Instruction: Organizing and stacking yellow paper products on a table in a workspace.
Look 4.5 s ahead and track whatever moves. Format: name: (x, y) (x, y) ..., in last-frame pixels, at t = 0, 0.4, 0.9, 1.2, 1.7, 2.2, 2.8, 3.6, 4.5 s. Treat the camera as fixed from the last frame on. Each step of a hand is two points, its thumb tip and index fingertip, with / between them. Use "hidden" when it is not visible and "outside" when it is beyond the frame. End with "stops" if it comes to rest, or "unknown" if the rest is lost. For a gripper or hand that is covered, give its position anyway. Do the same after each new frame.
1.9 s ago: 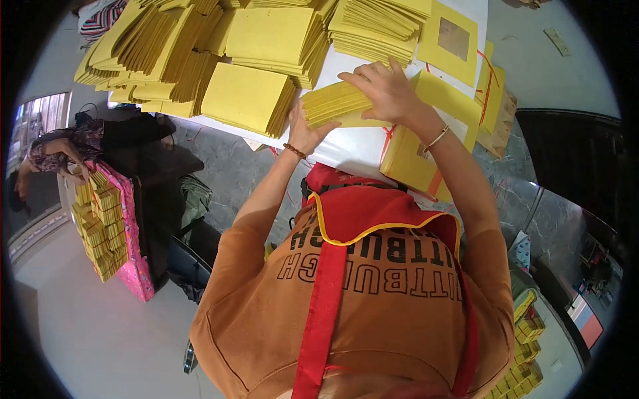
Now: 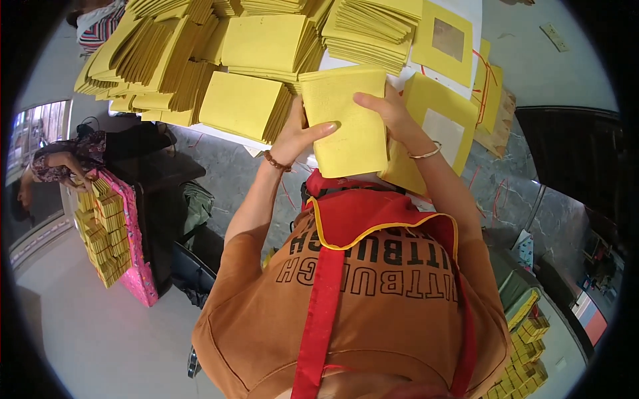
stack of folded yellow paper: (345, 120) (339, 119) (350, 81) (354, 79) (356, 72) (353, 77) (354, 82) (359, 82) (359, 77)
left hand: (339, 126)/(319, 92) (317, 120)/(330, 112) (343, 86)/(344, 83) (345, 81)/(346, 83) (346, 75)/(353, 81) (347, 81)/(350, 92) (345, 81)/(343, 69) (367, 98)/(368, 70) (353, 111)/(379, 93)
right hand: (353, 98)/(351, 74) (401, 82)/(397, 68) (485, 127)/(486, 118) (481, 145)/(481, 138) (468, 146)/(466, 139) (387, 96)/(386, 79) (366, 88)/(369, 73) (378, 102)/(385, 77) (455, 176)/(447, 165)

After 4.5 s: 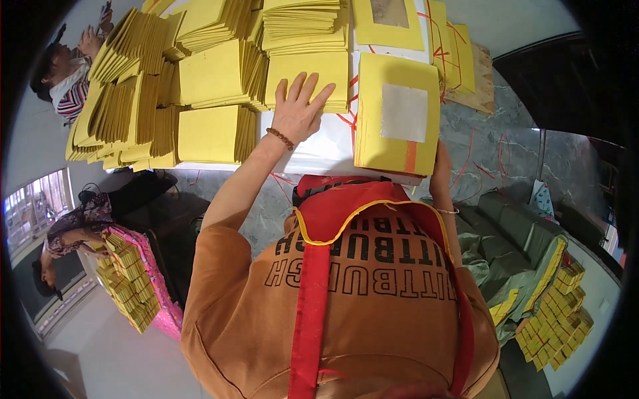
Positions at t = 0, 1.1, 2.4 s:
left hand: (316, 111)/(333, 86) (302, 142)/(300, 131) (303, 141)/(303, 129)
right hand: (439, 144)/(428, 135) (423, 126)/(411, 122) (423, 129)/(416, 123)

